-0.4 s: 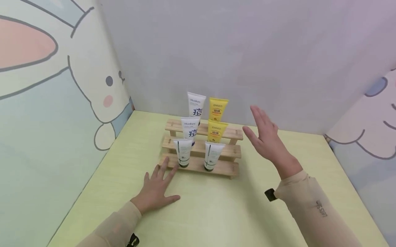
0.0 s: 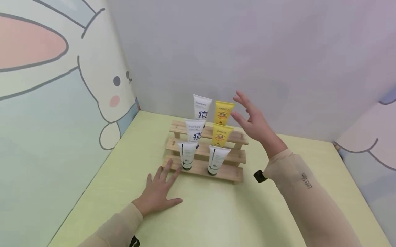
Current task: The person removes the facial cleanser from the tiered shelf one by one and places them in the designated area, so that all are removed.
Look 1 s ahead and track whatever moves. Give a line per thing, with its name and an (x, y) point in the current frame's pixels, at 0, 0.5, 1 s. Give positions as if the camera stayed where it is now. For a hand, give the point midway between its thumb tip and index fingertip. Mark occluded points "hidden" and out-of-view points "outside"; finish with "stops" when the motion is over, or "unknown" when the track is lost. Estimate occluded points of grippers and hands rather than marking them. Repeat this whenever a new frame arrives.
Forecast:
yellow cleanser tube: (223, 113) (223, 113) (234, 116)

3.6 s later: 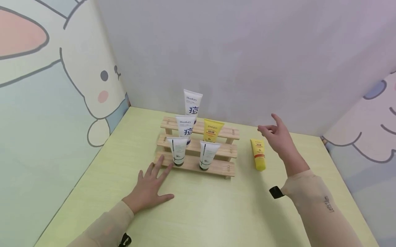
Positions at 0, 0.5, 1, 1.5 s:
right hand: (268, 117) (249, 97) (224, 88) (199, 85)

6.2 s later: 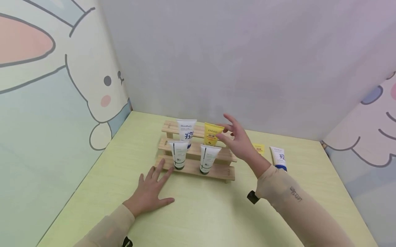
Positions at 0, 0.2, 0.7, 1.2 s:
yellow cleanser tube: (212, 135) (213, 135) (214, 134) (250, 138)
right hand: (221, 124) (217, 125) (219, 123) (262, 123)

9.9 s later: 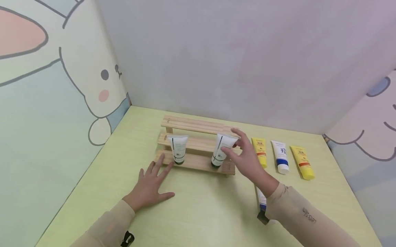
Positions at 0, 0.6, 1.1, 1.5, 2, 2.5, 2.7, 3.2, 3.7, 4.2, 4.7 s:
white cleanser tube with green cap: (223, 150) (252, 150) (297, 182) (292, 204) (285, 201) (288, 200) (287, 193) stops
right hand: (228, 140) (263, 138) (305, 165) (296, 187) (292, 186) (301, 181) (301, 167) (267, 135) (197, 131) (184, 133) (188, 131)

